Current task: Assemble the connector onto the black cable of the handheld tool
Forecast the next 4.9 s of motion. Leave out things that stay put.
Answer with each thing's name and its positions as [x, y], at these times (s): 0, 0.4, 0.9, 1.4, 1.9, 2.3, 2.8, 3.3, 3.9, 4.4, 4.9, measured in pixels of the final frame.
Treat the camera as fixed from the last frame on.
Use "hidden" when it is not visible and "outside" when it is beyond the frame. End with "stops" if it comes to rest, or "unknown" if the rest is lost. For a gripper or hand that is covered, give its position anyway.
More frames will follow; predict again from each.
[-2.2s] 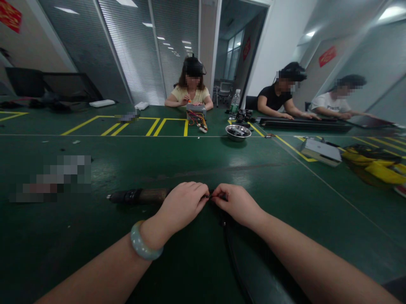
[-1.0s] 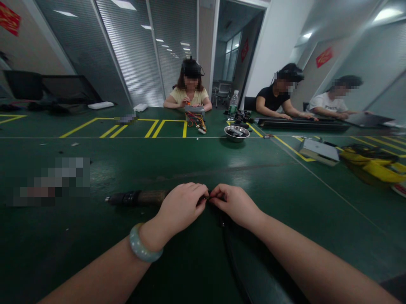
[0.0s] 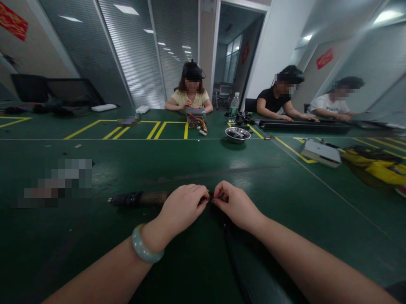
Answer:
black cable: [230, 254] [230, 256] [230, 254] [229, 254] [229, 252] [228, 252] [228, 249] [228, 240] [228, 245] stops

